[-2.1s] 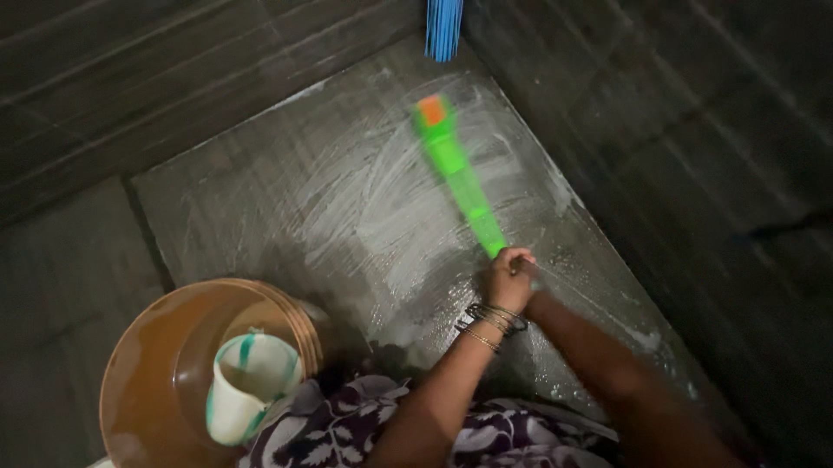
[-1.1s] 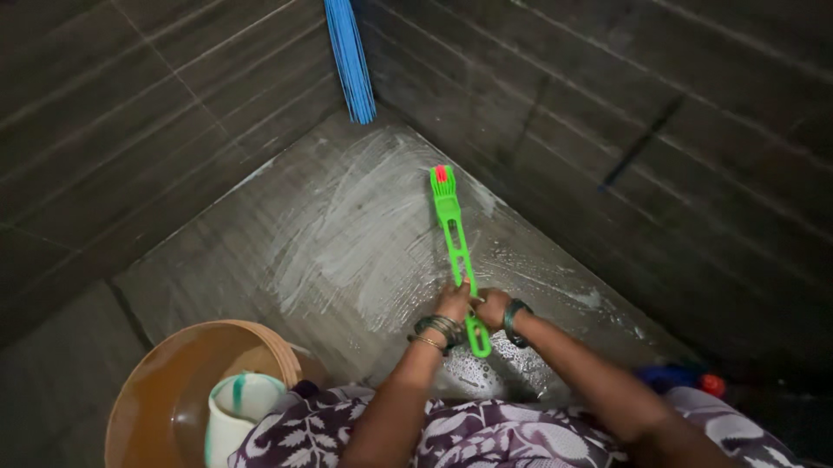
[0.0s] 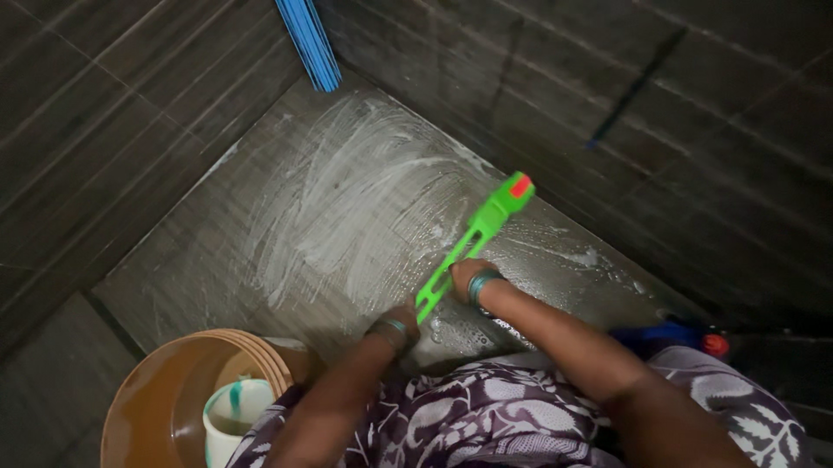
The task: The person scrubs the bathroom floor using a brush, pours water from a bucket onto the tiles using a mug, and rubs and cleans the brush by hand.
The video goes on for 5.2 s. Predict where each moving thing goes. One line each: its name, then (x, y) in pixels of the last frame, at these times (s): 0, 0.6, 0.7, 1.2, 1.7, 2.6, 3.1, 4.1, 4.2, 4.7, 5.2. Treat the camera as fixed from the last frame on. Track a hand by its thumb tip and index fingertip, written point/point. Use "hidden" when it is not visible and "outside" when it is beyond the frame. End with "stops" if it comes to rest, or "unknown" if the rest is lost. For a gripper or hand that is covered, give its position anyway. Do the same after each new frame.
green long-handled scrub brush: (475, 242) (487, 261) (483, 259) (476, 263) (498, 277) (505, 280) (442, 238) (424, 220) (433, 227) (525, 268) (403, 269)
left hand: (413, 325)/(411, 295) (404, 326)/(405, 300) (404, 324)/(398, 301) (381, 311)/(373, 297) (391, 319)/(384, 312) (401, 284)/(384, 273) (352, 262)/(333, 258) (335, 255)/(317, 250) (341, 261)/(325, 253) (429, 279)/(416, 268) (306, 287)/(283, 282)
right hand: (460, 287)/(456, 277) (462, 280)/(458, 269) (462, 276)/(459, 265) (447, 282)/(447, 267) (466, 302)/(459, 297) (498, 296)/(483, 273) (448, 244)/(436, 223) (431, 232)/(417, 210) (429, 233)/(428, 225) (511, 273)/(505, 262) (401, 266)/(398, 259)

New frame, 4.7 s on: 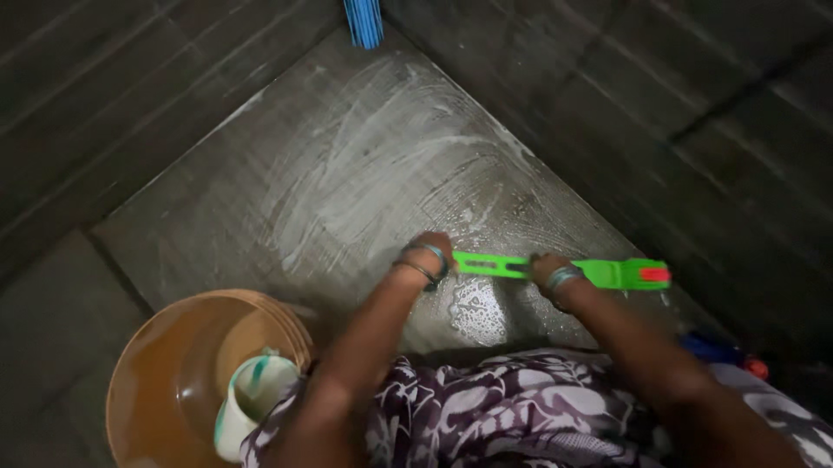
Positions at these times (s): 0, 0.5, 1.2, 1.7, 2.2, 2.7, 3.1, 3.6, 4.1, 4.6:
green long-handled scrub brush: (557, 270) (432, 256) (436, 245) (507, 228) (517, 200) (493, 177) (391, 214) (463, 163) (468, 159) (506, 159)
left hand: (456, 268)/(442, 255) (334, 263)/(309, 254) (355, 264)/(333, 259) (491, 295)/(470, 307) (533, 249)/(518, 282) (498, 212)/(500, 227) (478, 201)/(480, 211) (494, 204)/(495, 218) (537, 180)/(533, 197) (569, 190)/(561, 208)
right hand: (540, 273)/(535, 260) (428, 251)/(425, 243) (453, 245)/(432, 228) (478, 229)/(471, 240) (511, 238)/(507, 241) (511, 224)/(526, 215) (474, 279)/(482, 248) (495, 220)/(507, 189) (535, 221)/(547, 205) (556, 225)/(582, 220)

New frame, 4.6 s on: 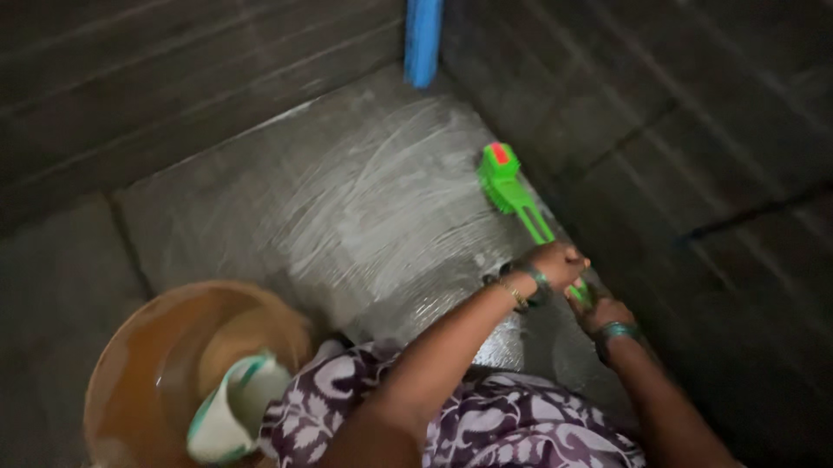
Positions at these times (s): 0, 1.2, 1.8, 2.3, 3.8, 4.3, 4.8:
green long-handled scrub brush: (532, 221) (503, 231) (508, 229) (511, 225) (544, 227) (457, 241) (499, 188)
white and teal plastic mug: (237, 408) (224, 368) (347, 260) (397, 196) (438, 223) (369, 222) (270, 239)
left hand: (587, 264)/(576, 279) (224, 391)/(226, 370) (364, 234)/(351, 226) (404, 213)/(396, 208) (435, 183)/(424, 191) (393, 201)/(380, 198) (278, 220)/(265, 218)
right hand: (566, 295)/(591, 296) (538, 308)/(557, 285) (544, 310)/(561, 285) (557, 299)/(576, 284) (575, 310)/(594, 294) (507, 320)/(517, 298) (518, 266)/(538, 271)

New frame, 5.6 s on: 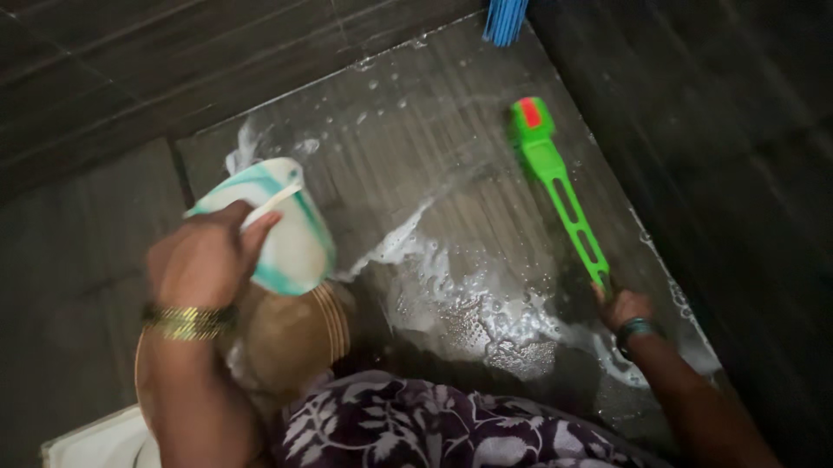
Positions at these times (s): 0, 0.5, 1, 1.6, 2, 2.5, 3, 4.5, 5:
green long-handled scrub brush: (561, 195) (484, 246) (447, 228) (477, 227) (478, 229) (476, 232) (477, 234) (590, 209) (593, 215)
white and teal plastic mug: (276, 226) (209, 306) (277, 357) (249, 332) (277, 242) (467, 68) (418, 168) (422, 275) (437, 300)
left hand: (274, 216)/(252, 217) (198, 277)/(170, 285) (281, 320)/(265, 294) (246, 326)/(235, 322) (282, 234)/(272, 223) (483, 52)/(466, 38) (438, 138)/(420, 129) (446, 267)/(429, 261) (449, 298)/(450, 288)
right hand: (590, 285)/(600, 286) (564, 326)/(569, 313) (517, 295)/(527, 296) (540, 307)/(550, 276) (538, 311)/(550, 283) (534, 318)/(545, 291) (534, 323)/(545, 298) (614, 305)/(633, 288) (624, 304)/(643, 292)

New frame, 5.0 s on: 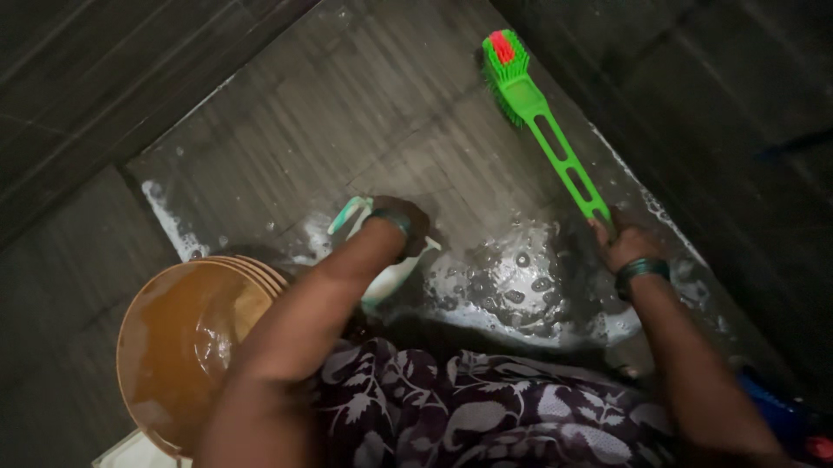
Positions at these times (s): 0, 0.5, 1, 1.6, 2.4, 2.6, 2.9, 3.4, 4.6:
green long-handled scrub brush: (545, 133) (541, 136) (471, 177) (557, 138) (482, 164) (407, 220) (419, 194) (524, 116) (497, 155)
white and teal plastic mug: (389, 256) (371, 239) (338, 224) (306, 232) (107, 398) (195, 384) (254, 100) stops
orange-brown plastic bucket: (208, 354) (208, 354) (208, 354) (208, 354) (208, 354) (208, 354) (208, 354) (182, 355) (125, 141)
left hand: (405, 251)/(407, 241) (430, 257)/(433, 240) (385, 210)/(380, 200) (349, 207)/(335, 196) (197, 313)/(168, 317) (252, 322)/(237, 309) (137, 353)/(89, 374) (158, 414)/(162, 398) (299, 240)/(320, 249)
right hand: (589, 219)/(609, 203) (579, 226)/(602, 208) (533, 271)/(548, 250) (585, 238)/(607, 249) (530, 251)/(549, 232) (481, 285)/(494, 259) (497, 259)/(522, 256) (554, 221)/(579, 239) (545, 242)/(567, 218)

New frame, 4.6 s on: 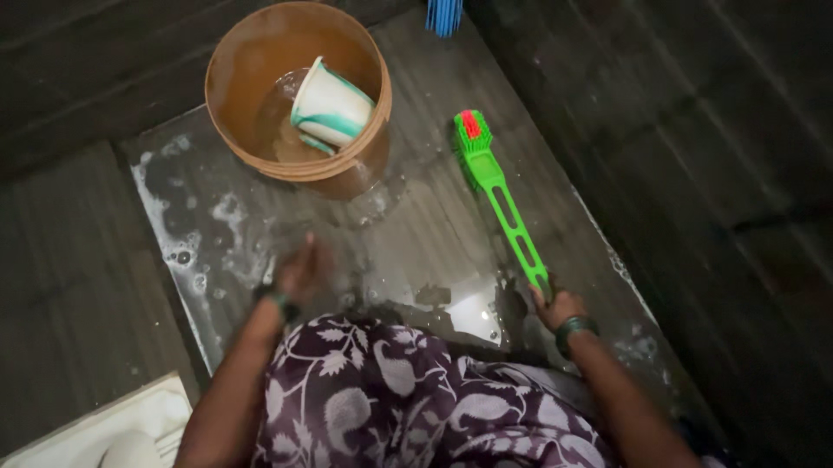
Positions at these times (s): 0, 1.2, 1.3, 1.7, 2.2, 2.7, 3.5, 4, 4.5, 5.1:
green long-handled scrub brush: (501, 202) (504, 167) (498, 158) (487, 148) (484, 148) (478, 161) (490, 161) (481, 152) (481, 144) (482, 153)
white and teal plastic mug: (331, 108) (331, 108) (331, 108) (331, 108) (331, 108) (331, 108) (353, 98) (337, 116) (320, 110) outside
orange-brown plastic bucket: (301, 97) (301, 97) (329, 64) (325, 81) (322, 110) (323, 116) stops
left hand: (307, 239)/(321, 253) (414, 134)/(398, 125) (402, 129)/(386, 118) (378, 154)/(369, 140) (380, 188)/(377, 169) (390, 186)/(379, 146) (356, 101)/(312, 88) (313, 105)/(306, 119) (352, 116)/(343, 114) outside
right hand: (532, 285)/(553, 268) (538, 239)/(561, 231) (532, 230)/(553, 221) (529, 220)/(543, 215) (523, 221)/(532, 214) (511, 226)/(528, 217) (535, 232)/(551, 214) (536, 222)/(541, 209) (533, 221)/(539, 207) (522, 220)/(530, 205)

